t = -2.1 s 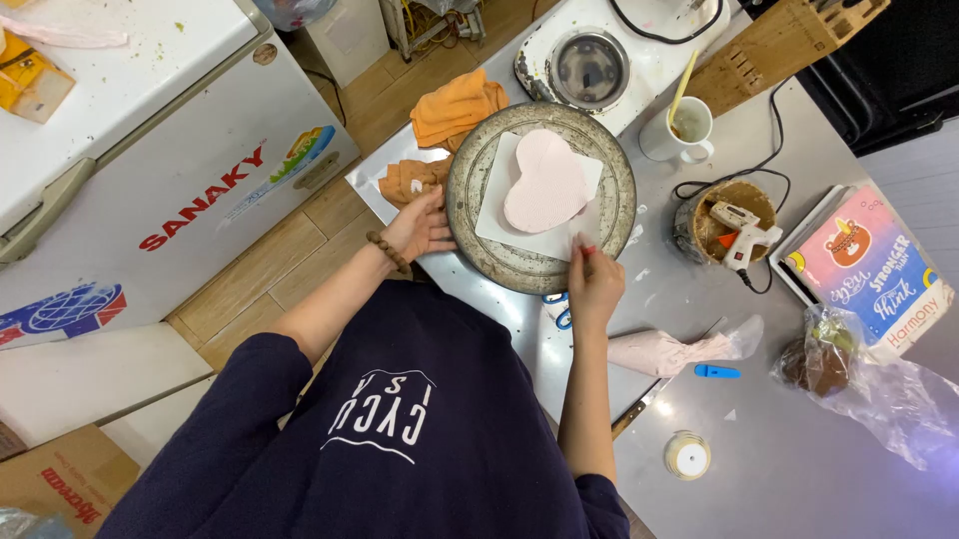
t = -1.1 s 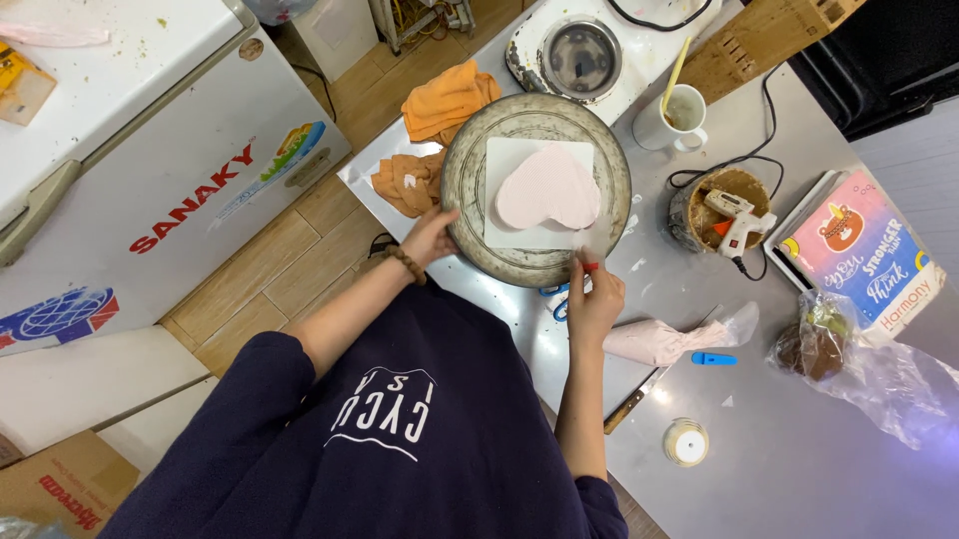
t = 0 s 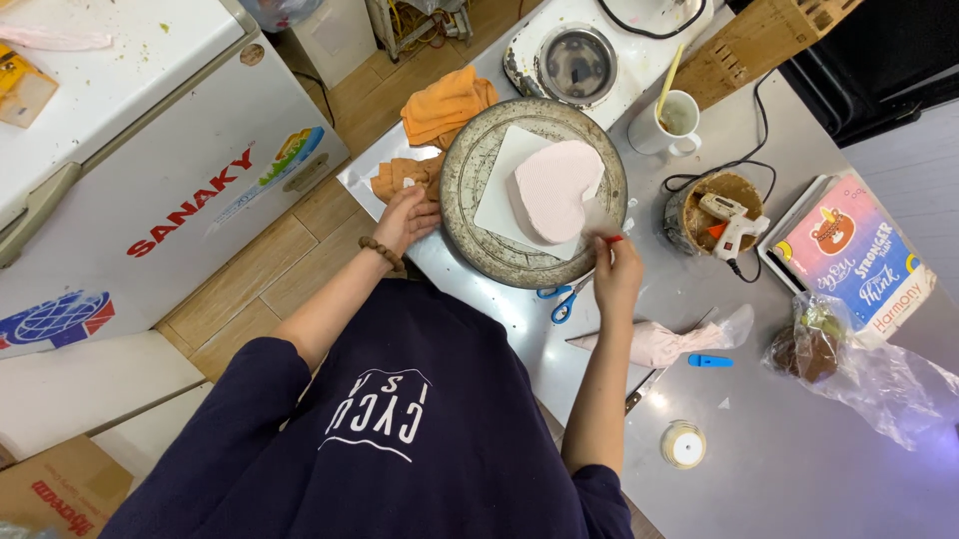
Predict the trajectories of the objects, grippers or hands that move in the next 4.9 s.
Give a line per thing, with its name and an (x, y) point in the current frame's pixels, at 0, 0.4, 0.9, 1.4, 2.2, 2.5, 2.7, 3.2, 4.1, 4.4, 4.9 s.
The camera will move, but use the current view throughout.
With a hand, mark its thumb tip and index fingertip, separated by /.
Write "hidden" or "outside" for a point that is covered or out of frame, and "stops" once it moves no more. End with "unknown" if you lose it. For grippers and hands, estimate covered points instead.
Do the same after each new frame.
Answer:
round metal cake turntable: (533, 193) (534, 193) (521, 198) (548, 209) stops
pink heart-shaped cake on a white board: (556, 189) (558, 184) (548, 176) (577, 188) stops
clear plastic scraper with a red edge: (602, 225) (614, 242) (633, 289) (651, 283) (659, 291) (657, 294) (646, 287) (549, 256) (483, 250) (469, 232) (468, 231)
brownish-orange cloth stained with frosting: (405, 178) (405, 178) (405, 178) (405, 178) (432, 185) (414, 176) (414, 173) (421, 215) (437, 226) (423, 225) (423, 227)
left hand: (417, 190)/(422, 187) (432, 212)/(443, 215) (461, 227)/(452, 208) (499, 245)/(491, 223) (422, 162)/(405, 165) (415, 143)/(402, 147) (427, 132)/(416, 143) (403, 167)/(420, 173) (433, 241)/(437, 238) (418, 224)/(415, 215) (436, 246)/(442, 240)
right hand: (599, 240)/(602, 239) (616, 256)/(619, 256) (641, 296)/(642, 287) (661, 303)/(663, 286) (669, 307)/(681, 292) (664, 309)/(706, 287) (652, 302)/(659, 293) (570, 261)/(570, 250) (495, 256)/(502, 247) (477, 238)/(484, 228) (479, 235)/(486, 224)

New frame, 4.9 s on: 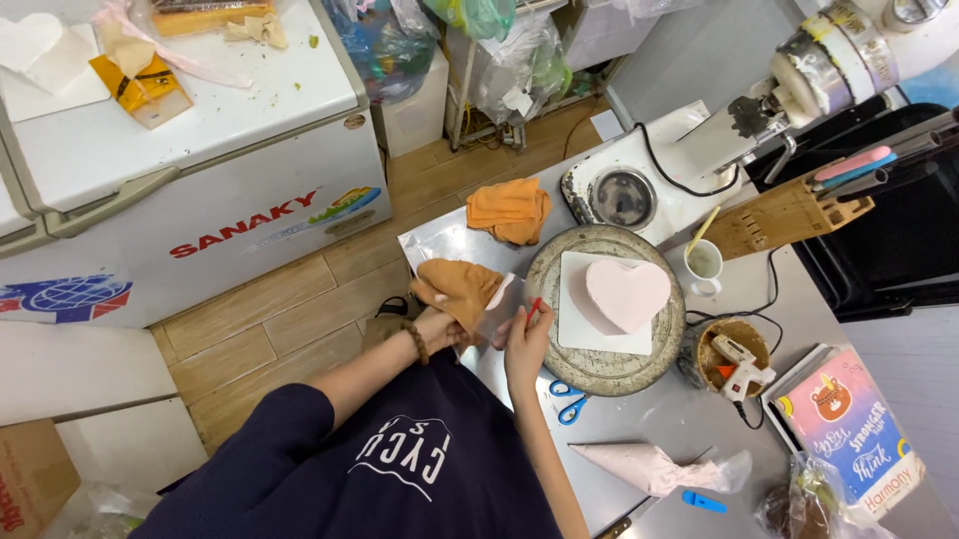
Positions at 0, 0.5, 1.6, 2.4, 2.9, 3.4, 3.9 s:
pink heart-shaped cake on a white board: (625, 293) (625, 293) (631, 291) (613, 303) (611, 303) (608, 303) (604, 305)
clear plastic scraper with a red edge: (511, 304) (517, 296) (633, 378) (594, 318) (629, 335) (655, 337) (600, 317)
brownish-orange cloth stained with frosting: (458, 290) (479, 288) (475, 265) stops
left hand: (465, 310)/(471, 306) (490, 311)/(495, 290) (540, 302)/(527, 276) (510, 315)/(506, 293) (508, 308)/(504, 294) (507, 323)/(505, 330) (503, 319)/(505, 328)
right hand: (521, 309)/(527, 301) (517, 301)/(535, 288) (649, 391)/(642, 379) (599, 317)/(610, 313) (632, 337)/(646, 336) (698, 349)/(679, 338) (610, 315)/(619, 306)

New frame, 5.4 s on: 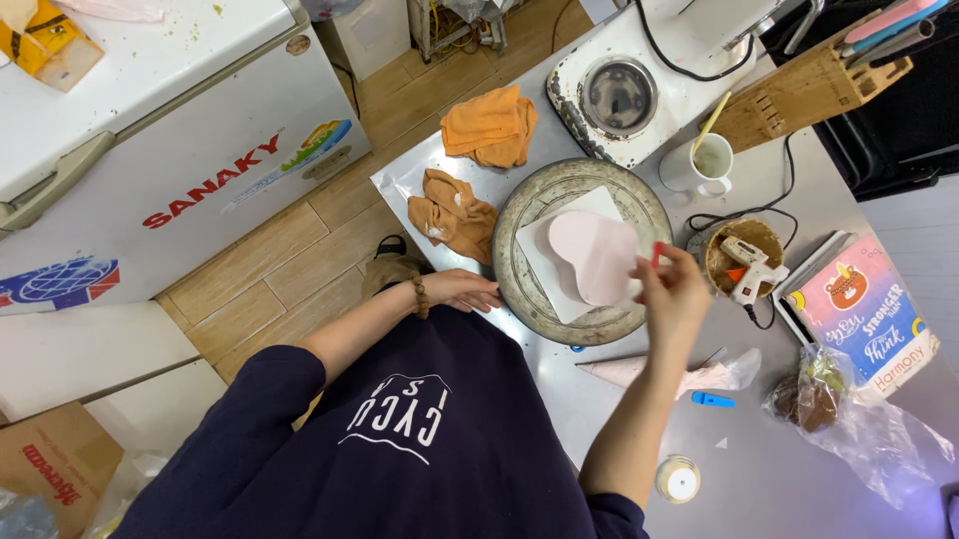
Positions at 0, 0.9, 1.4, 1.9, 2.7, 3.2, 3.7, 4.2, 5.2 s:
pink heart-shaped cake on a white board: (593, 256) (594, 253) (600, 256) (602, 258) (614, 254) (607, 243) (604, 239) (605, 237) (614, 249)
clear plastic scraper with a red edge: (629, 262) (613, 261) (640, 283) (607, 258) (623, 269) (601, 245) (604, 245) (666, 273) (629, 289)
left hand: (495, 280)/(497, 292) (488, 228)/(487, 217) (481, 231)/(483, 219) (493, 251)/(497, 258) (492, 250)/(502, 266) (491, 245)/(500, 254) (490, 245)/(496, 250) (493, 250)/(502, 275) (456, 199)/(491, 225)
right hand: (639, 261)/(655, 248) (624, 262)/(639, 247) (659, 279)/(671, 271) (623, 248)/(637, 237) (639, 259)/(652, 248) (614, 236)/(627, 224) (619, 236)/(634, 222) (683, 274)/(701, 262) (637, 289)/(653, 287)

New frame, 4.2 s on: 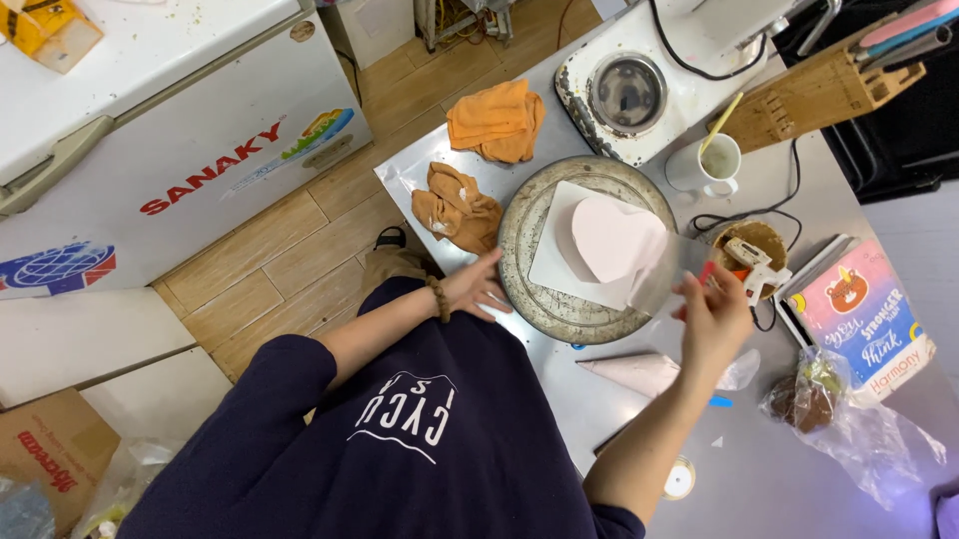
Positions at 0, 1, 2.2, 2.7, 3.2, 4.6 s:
round metal cake turntable: (587, 250) (589, 243) (586, 248) (590, 247) (592, 249) (613, 234)
pink heart-shaped cake on a white board: (614, 238) (619, 250) (604, 228) (610, 235) (620, 235) (648, 225)
clear plastic scraper with a red edge: (673, 275) (635, 291) (580, 252) (656, 270) (620, 251) (593, 284)
left hand: (499, 248)/(506, 274) (461, 196)/(496, 223) (480, 233)/(501, 277) (481, 217)/(499, 231) (482, 225)/(488, 227) (515, 261)/(508, 255)
right hand: (689, 277)/(708, 265) (644, 291)/(659, 289) (592, 248)/(602, 242) (675, 271)/(691, 264) (630, 258)/(643, 252) (604, 296)/(619, 279)

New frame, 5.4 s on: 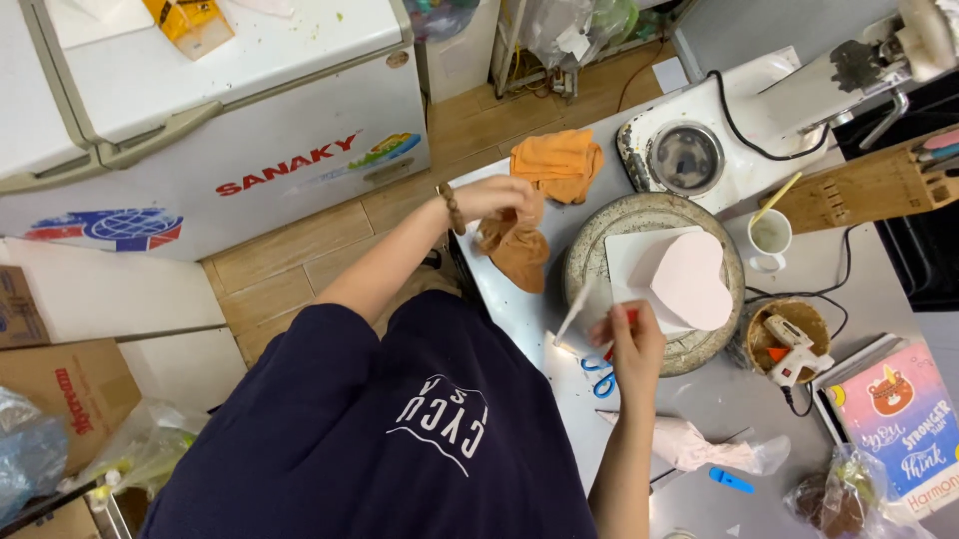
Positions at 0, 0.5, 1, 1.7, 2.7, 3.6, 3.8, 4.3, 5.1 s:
clear plastic scraper with a red edge: (593, 316) (590, 300) (591, 340) (628, 307) (666, 342) (679, 359) (673, 353) (674, 331) (679, 325)
brownish-orange cloth stained with frosting: (515, 246) (568, 277) (548, 328) (567, 329) (509, 260) (527, 280) (525, 268) (531, 234) (531, 234)
left hand: (526, 197)/(528, 205) (553, 323)/(546, 301) (579, 339)/(585, 336) (585, 320)/(597, 318) (581, 310)/(563, 321) (494, 289)/(537, 251) (506, 238)/(538, 214) (577, 318)/(578, 274) (569, 312)/(564, 291)
right hand: (623, 307)/(617, 312) (590, 279)/(600, 284) (596, 318)/(608, 328) (657, 306)/(651, 305) (670, 355)/(671, 354) (676, 365)/(680, 364) (668, 360)/(673, 358) (667, 340)/(669, 342) (672, 329)/(674, 333)

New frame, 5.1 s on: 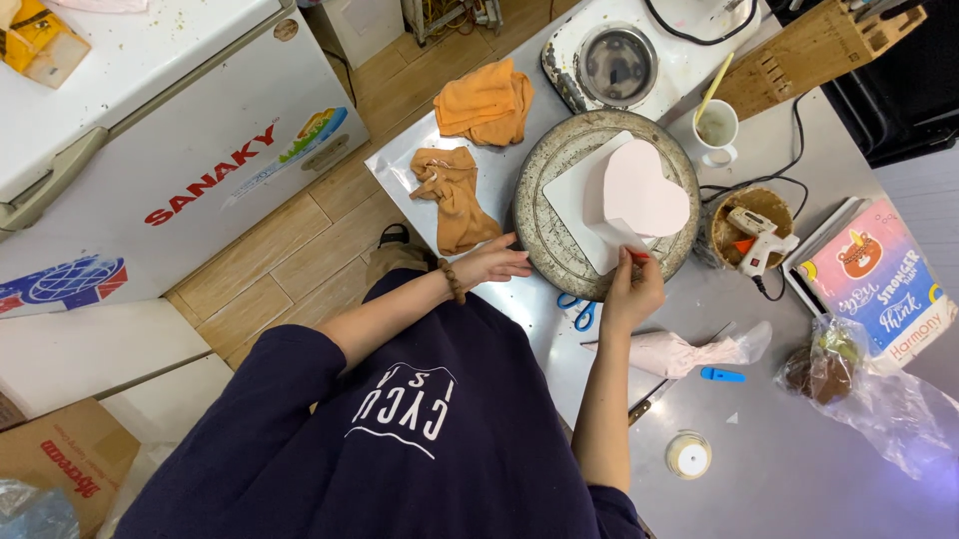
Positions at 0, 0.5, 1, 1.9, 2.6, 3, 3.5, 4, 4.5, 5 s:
pink heart-shaped cake on a white board: (641, 190) (641, 192) (639, 203) (634, 205) (630, 202) (622, 200) (627, 183) (630, 183) (628, 184) (620, 195)
clear plastic scraper with a red edge: (632, 244) (657, 255) (654, 275) (651, 256) (661, 269) (703, 306) (679, 252) (671, 242) (632, 248) (629, 266)
left hand: (522, 254)/(519, 235) (512, 225)/(507, 211) (485, 157)/(497, 147) (491, 191)/(506, 191) (490, 194)/(506, 194) (491, 157)/(508, 149) (508, 185)/(519, 183) (504, 179)/(520, 182) (509, 197)/(523, 200) (488, 185)/(507, 209)
right hand: (626, 250)/(629, 252) (653, 264)/(657, 266) (656, 282)/(661, 289) (652, 264)/(660, 270) (652, 280)/(654, 285) (694, 304)/(697, 302) (676, 264)/(677, 270) (664, 252)/(671, 255) (619, 262)/(626, 262) (617, 281)/(625, 279)

